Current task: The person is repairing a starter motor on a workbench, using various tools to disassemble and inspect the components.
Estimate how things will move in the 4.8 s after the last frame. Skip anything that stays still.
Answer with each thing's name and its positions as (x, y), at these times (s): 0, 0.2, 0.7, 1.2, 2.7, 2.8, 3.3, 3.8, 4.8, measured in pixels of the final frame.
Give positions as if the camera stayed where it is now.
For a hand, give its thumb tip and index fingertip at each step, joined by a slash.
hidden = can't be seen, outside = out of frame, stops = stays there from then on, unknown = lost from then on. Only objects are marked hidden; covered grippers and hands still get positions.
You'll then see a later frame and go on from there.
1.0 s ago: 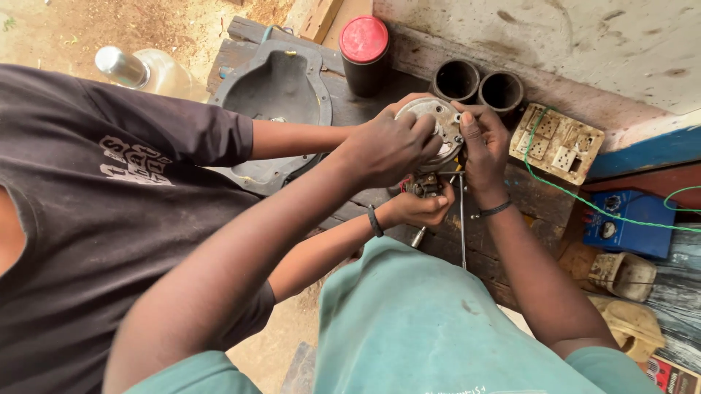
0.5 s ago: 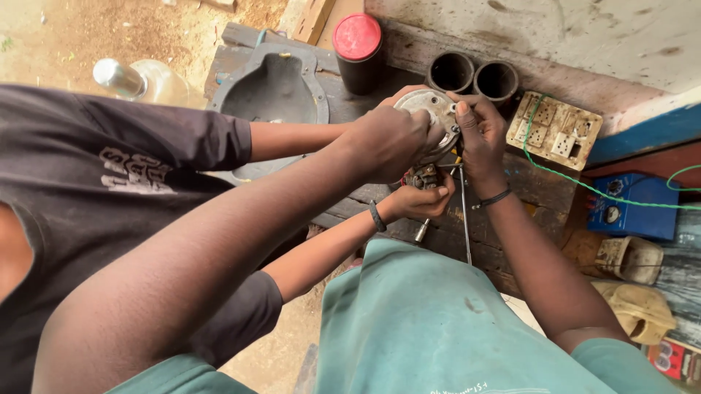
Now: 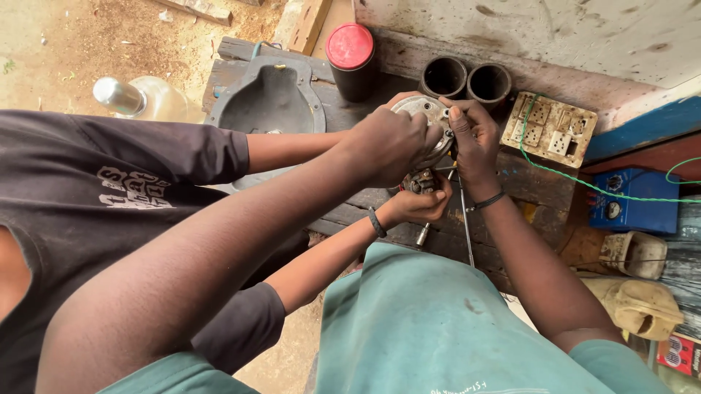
left hand: (416, 156)/(414, 136) (417, 154)/(410, 142) (413, 158)/(410, 141) (413, 157)/(404, 143) (418, 150)/(397, 150) (414, 150)/(400, 148) (429, 180)/(417, 163) (306, 98)/(290, 78) (441, 243)/(441, 258)
right hand: (452, 109)/(441, 106) (450, 110)/(440, 105) (451, 110)/(440, 107) (452, 110)/(439, 106) (452, 111)/(439, 107) (452, 112)/(439, 109) (451, 126)/(443, 131) (453, 189)/(451, 193) (431, 247)/(429, 240)

